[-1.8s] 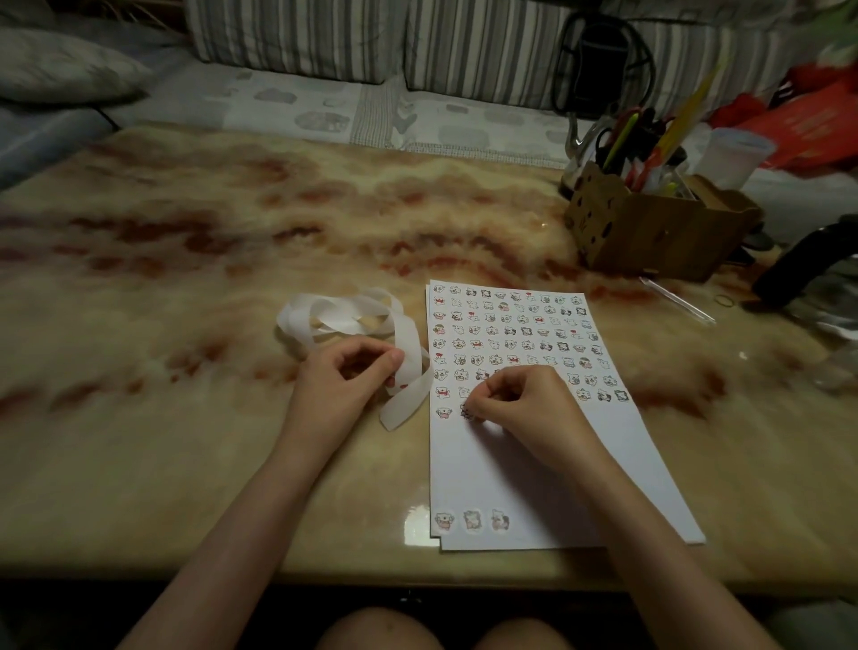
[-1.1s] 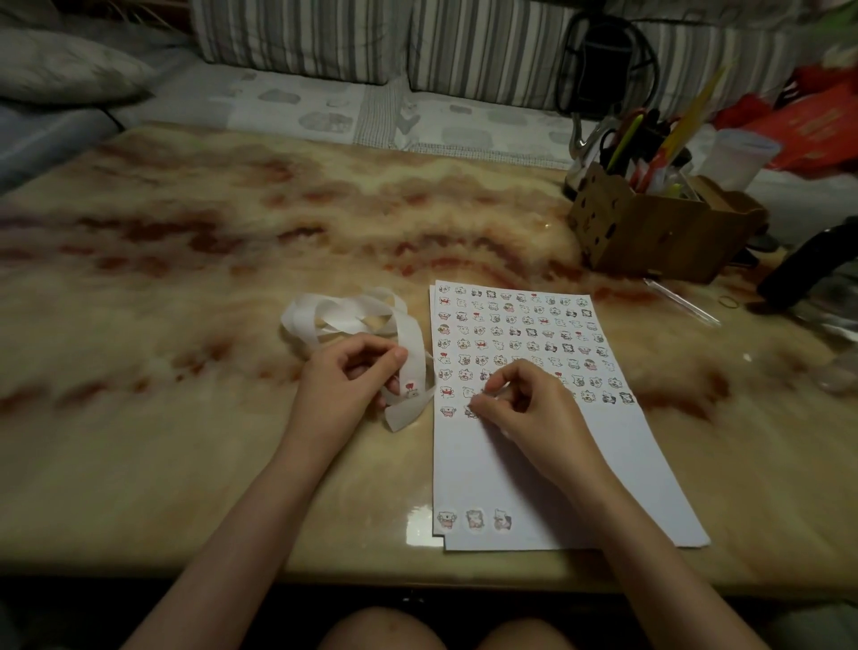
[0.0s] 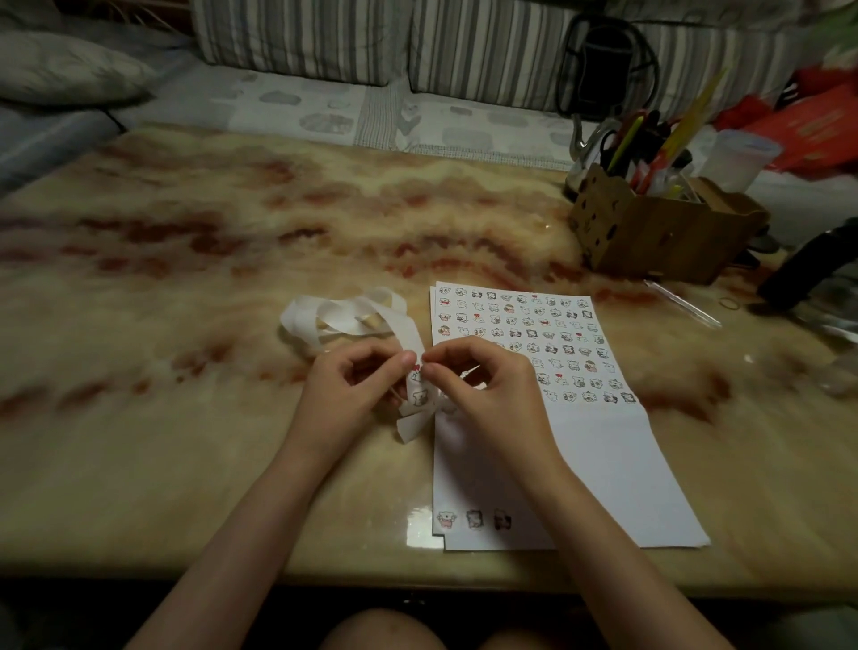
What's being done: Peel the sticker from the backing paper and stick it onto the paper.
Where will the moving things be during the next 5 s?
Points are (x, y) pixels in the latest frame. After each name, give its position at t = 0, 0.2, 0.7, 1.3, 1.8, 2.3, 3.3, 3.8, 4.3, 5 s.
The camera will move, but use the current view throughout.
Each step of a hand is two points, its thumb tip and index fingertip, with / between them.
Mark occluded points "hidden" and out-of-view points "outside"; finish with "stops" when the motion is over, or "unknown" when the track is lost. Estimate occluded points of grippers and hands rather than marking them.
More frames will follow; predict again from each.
small cartoon sticker with red heart: (416, 377) (416, 378) (445, 370) (495, 412) (494, 412) (492, 412) hidden hidden hidden (493, 412)
small cartoon sticker: (417, 395) (416, 395) (418, 394) (418, 396) (419, 397) (419, 396) (415, 388) (419, 379) (418, 382) (517, 390)
right hand: (423, 368)/(420, 362) (423, 369)/(421, 367) (449, 369)/(454, 369) (497, 398)/(497, 405) (494, 402)/(495, 415) (487, 401)/(498, 408) (426, 380)/(429, 374) (424, 370)/(420, 364) (423, 377)/(426, 376) (520, 384)/(523, 386)

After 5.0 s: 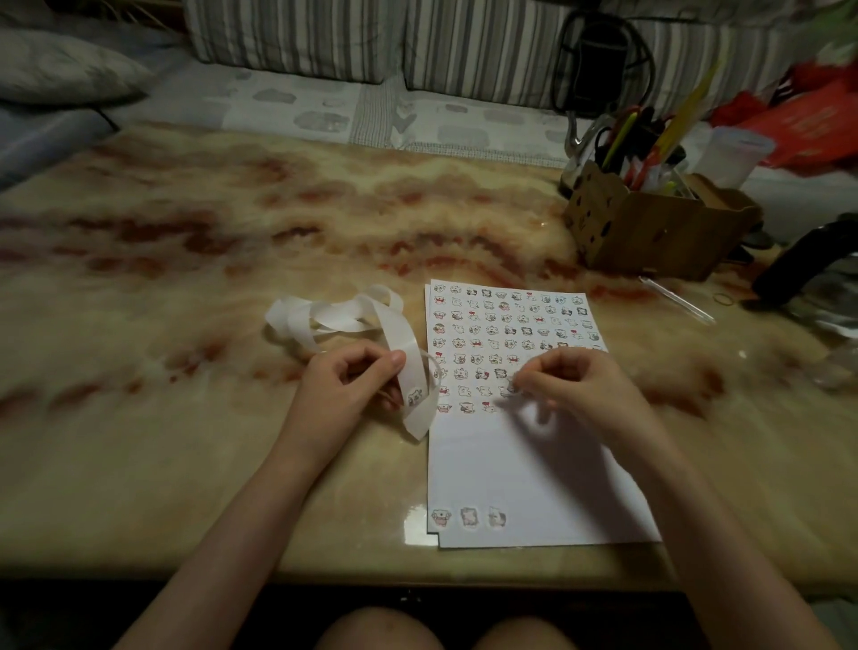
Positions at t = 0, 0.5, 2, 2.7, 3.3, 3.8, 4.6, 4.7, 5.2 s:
small cartoon sticker: (511, 387) (510, 408) (509, 408) hidden hidden hidden (509, 410) stops
small cartoon sticker: (414, 397) (415, 397) (416, 396) (412, 381) (420, 382) (433, 381) (528, 408) stops
left hand: (400, 354)/(409, 373) (402, 357)/(409, 376) (401, 353)/(410, 368) (391, 339)/(402, 355) (414, 364)/(419, 374) (403, 358)/(411, 374) stops
right hand: (514, 381)/(517, 383) (513, 399)/(510, 405) (502, 403)/(517, 397) (415, 383)/(417, 369) (425, 377)/(421, 370) (438, 385)/(443, 387) (533, 398)/(529, 404) (532, 399)/(530, 406) (525, 403)/(533, 408)

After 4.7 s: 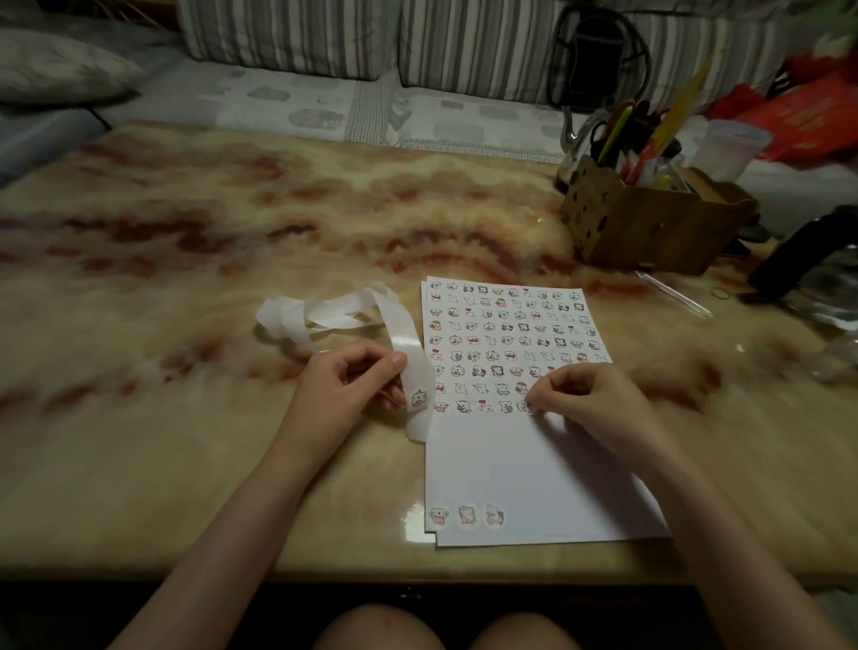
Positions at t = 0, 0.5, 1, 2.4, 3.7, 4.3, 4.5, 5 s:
small cartoon sticker: (418, 397) (419, 398) (419, 399) (424, 384) (537, 378) (549, 406) stops
left hand: (400, 359)/(407, 372) (400, 359)/(407, 373) (403, 360)/(409, 371) (413, 369)/(423, 381) (407, 364)/(410, 382) stops
right hand: (529, 395)/(528, 402) (523, 399)/(530, 404) (521, 397)/(538, 394) (431, 380)/(430, 375) (538, 375)/(541, 380) (550, 396)/(549, 400) (549, 397)/(550, 402) (544, 400)/(550, 406)

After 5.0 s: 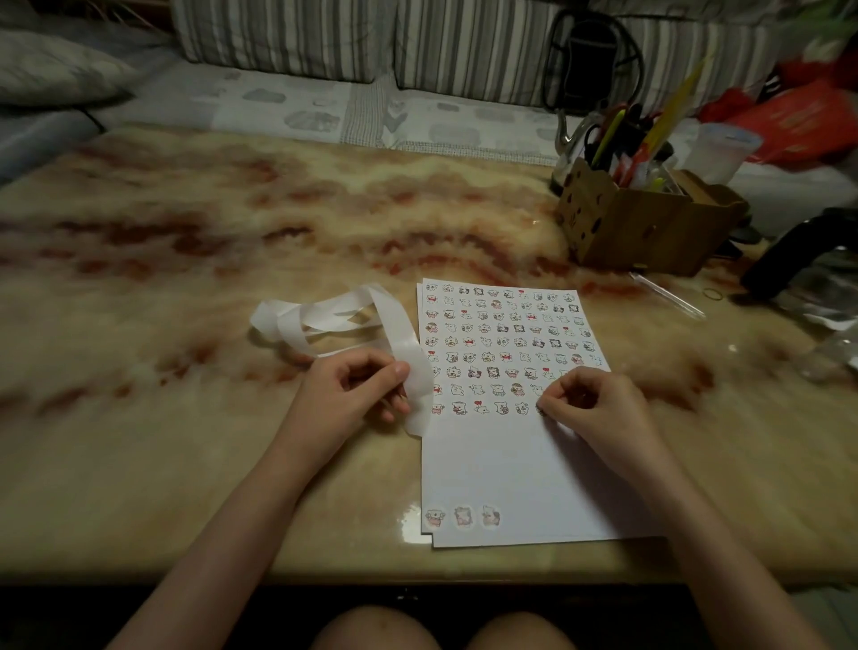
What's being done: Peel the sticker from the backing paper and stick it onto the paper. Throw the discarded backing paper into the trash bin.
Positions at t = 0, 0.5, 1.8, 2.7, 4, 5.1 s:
white backing paper strip: (357, 322) (357, 321) (326, 320) (281, 360) outside outside
left hand: (403, 367)/(405, 385) (403, 366)/(408, 383) (320, 350)/(313, 338) (275, 360)/(282, 353) outside outside
right hand: (539, 400)/(545, 407) (542, 396)/(554, 394) (339, 361)/(331, 314) (284, 367)/(277, 321) outside outside

